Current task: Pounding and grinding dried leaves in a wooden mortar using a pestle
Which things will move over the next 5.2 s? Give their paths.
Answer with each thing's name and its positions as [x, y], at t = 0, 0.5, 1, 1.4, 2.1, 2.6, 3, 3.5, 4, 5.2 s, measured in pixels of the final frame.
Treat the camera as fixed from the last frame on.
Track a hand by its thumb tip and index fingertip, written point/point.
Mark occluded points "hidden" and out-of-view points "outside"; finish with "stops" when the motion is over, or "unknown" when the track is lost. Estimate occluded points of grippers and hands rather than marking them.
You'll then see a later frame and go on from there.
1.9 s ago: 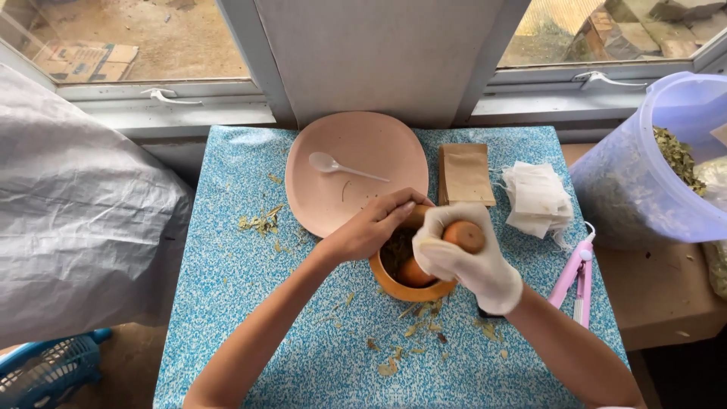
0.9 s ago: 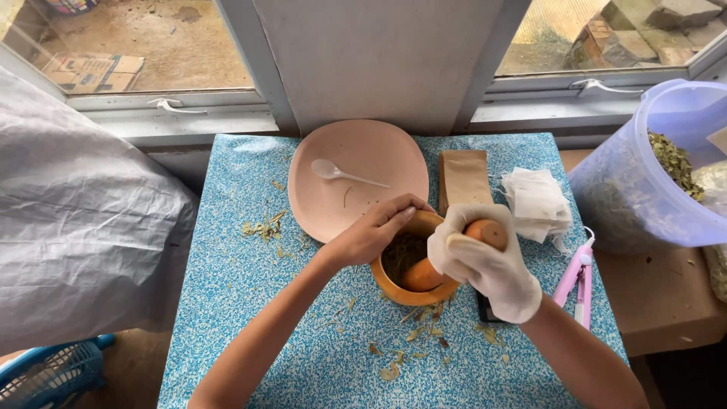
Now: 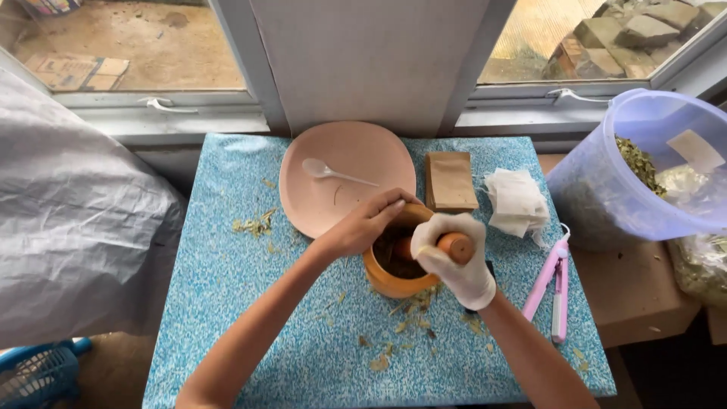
wooden pestle: [432, 248] [433, 249] [433, 251] [407, 231] [392, 279] [397, 291] [399, 287] [393, 289] [411, 273] [408, 269]
round wooden mortar: [403, 252] [403, 255] [403, 257] [405, 262] [387, 284] [391, 280] [390, 278] [389, 266] stops
left hand: [399, 200]/[423, 207] [404, 203]/[424, 205] [400, 203]/[422, 206] [406, 214]/[424, 209] [411, 226]/[414, 242] [416, 225]/[418, 231] [402, 241]/[381, 255] [413, 219]/[397, 236] [416, 218]/[395, 241] [409, 212]/[386, 239]
right hand: [406, 247]/[419, 260] [417, 237]/[433, 254] [418, 240]/[429, 255] [365, 229]/[388, 242] [354, 317]/[380, 303] [357, 327]/[387, 314] [361, 326]/[387, 307] [354, 333]/[376, 312] [368, 304]/[402, 295] [371, 310]/[400, 288]

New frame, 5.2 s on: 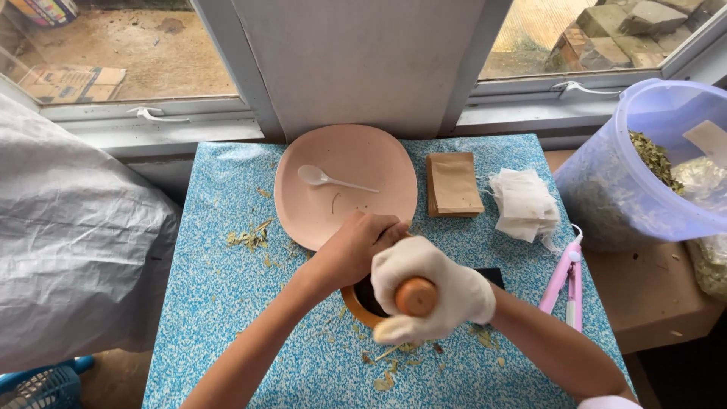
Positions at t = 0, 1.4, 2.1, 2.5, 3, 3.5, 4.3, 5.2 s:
wooden pestle: [408, 293] [426, 280] [426, 298] [426, 279] [416, 290] [402, 287] [402, 283] [393, 322]
right hand: [368, 340]/[399, 314] [406, 299]/[426, 308] [392, 334]/[423, 325] [411, 314]/[428, 311] [401, 321]/[418, 314] [365, 319]/[394, 313] [364, 307]/[391, 309] [351, 373]/[378, 341]

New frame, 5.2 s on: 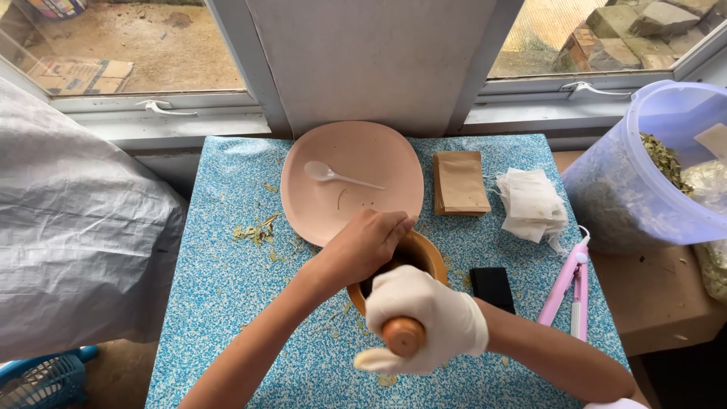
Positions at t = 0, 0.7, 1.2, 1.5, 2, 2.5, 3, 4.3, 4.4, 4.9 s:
wooden pestle: [400, 318] [406, 291] [412, 287] [414, 297] [409, 292] [419, 301] [422, 291] [410, 285] [419, 285] [427, 282]
right hand: [357, 368]/[385, 337] [368, 319]/[393, 309] [367, 318]/[402, 310] [372, 338]/[406, 329] [369, 329]/[391, 323] [379, 348]/[407, 335] [407, 324]/[420, 314] [370, 316]/[399, 307] [392, 313]/[416, 308] [407, 319]/[422, 303]

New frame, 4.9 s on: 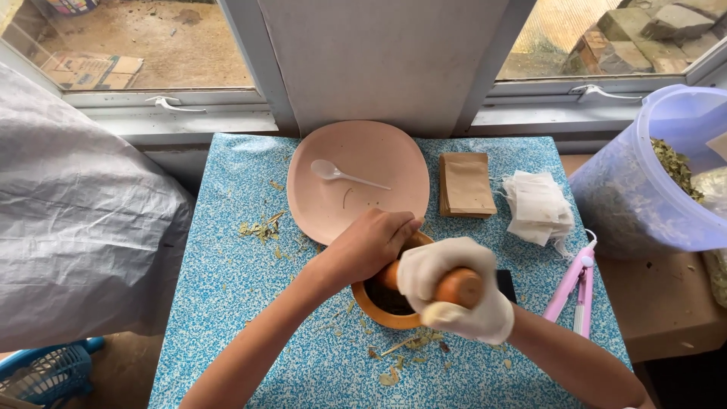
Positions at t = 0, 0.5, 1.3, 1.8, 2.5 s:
wooden pestle: [432, 283] [419, 273] [430, 285] [453, 265] [450, 267]
round wooden mortar: [399, 279] [398, 280] [399, 280] [409, 276] [416, 280]
left hand: [420, 219]/[406, 244] [415, 213]/[406, 243] [413, 216]/[404, 243] [428, 211]/[421, 243] [441, 220]/[419, 252]
right hand: [411, 319]/[426, 304] [381, 300]/[404, 296] [390, 304]/[413, 307] [419, 277]/[433, 287] [422, 297]/[443, 291]

